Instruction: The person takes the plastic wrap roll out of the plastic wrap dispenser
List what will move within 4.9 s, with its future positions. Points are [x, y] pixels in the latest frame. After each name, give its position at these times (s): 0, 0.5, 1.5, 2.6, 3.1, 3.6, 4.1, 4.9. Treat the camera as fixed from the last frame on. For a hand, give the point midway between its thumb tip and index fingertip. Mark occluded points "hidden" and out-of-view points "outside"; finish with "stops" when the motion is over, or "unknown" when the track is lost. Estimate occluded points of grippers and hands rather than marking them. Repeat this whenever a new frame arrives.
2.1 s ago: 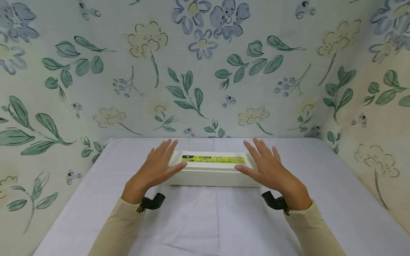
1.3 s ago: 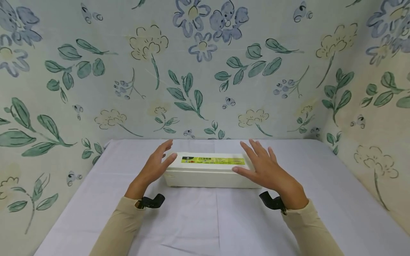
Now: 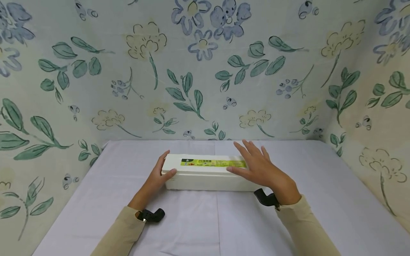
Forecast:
left hand: [175, 160] [176, 166] stops

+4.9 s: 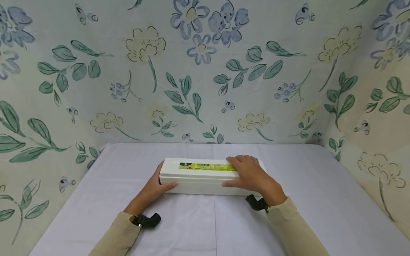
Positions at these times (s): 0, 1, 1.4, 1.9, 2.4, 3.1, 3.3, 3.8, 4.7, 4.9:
white dispenser lid with yellow-green label: [211, 167] [212, 167] [212, 167] [212, 167] [214, 166] [221, 162] [223, 160] [228, 157] [236, 156] [241, 156]
right hand: [227, 172] [228, 172] [228, 172] [228, 172] [230, 171] [236, 168] [238, 166] [244, 164] [250, 163] [256, 163]

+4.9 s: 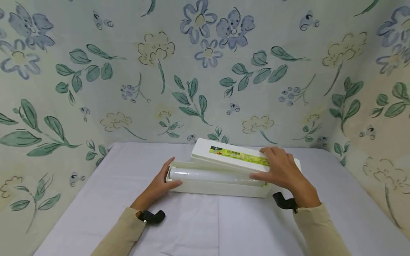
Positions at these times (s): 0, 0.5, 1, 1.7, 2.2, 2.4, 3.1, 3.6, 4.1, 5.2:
white dispenser lid with yellow-green label: [245, 157] [252, 156] [262, 152] [265, 153] [274, 152] [277, 151] [286, 152] [293, 153] [299, 154] [306, 160]
right hand: [260, 164] [267, 164] [275, 160] [279, 162] [285, 160] [288, 160] [297, 161] [303, 161] [310, 163] [318, 168]

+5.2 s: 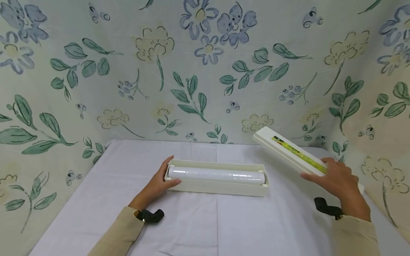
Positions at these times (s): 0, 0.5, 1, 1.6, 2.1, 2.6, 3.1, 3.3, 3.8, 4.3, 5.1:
white dispenser lid with yellow-green label: [306, 159] [307, 161] [309, 162] [312, 164] [312, 167] [312, 169] [312, 171] [312, 171] [311, 173] stops
right hand: [318, 168] [320, 170] [322, 172] [325, 174] [325, 177] [326, 179] [327, 180] [326, 181] [325, 183] [324, 183] [322, 183]

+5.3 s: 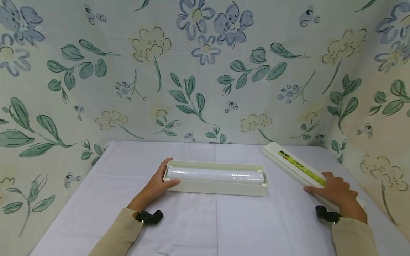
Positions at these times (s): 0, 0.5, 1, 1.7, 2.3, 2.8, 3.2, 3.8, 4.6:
right hand: [321, 182] [321, 180] [322, 178] [318, 172] [314, 166] [306, 164] [299, 164] [287, 162] [272, 165]

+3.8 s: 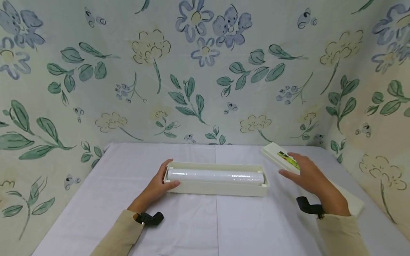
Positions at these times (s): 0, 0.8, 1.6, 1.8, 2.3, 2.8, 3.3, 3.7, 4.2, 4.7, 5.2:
right hand: [286, 162] [272, 165] [260, 170] [258, 172] [254, 174] [247, 176] [245, 178] stops

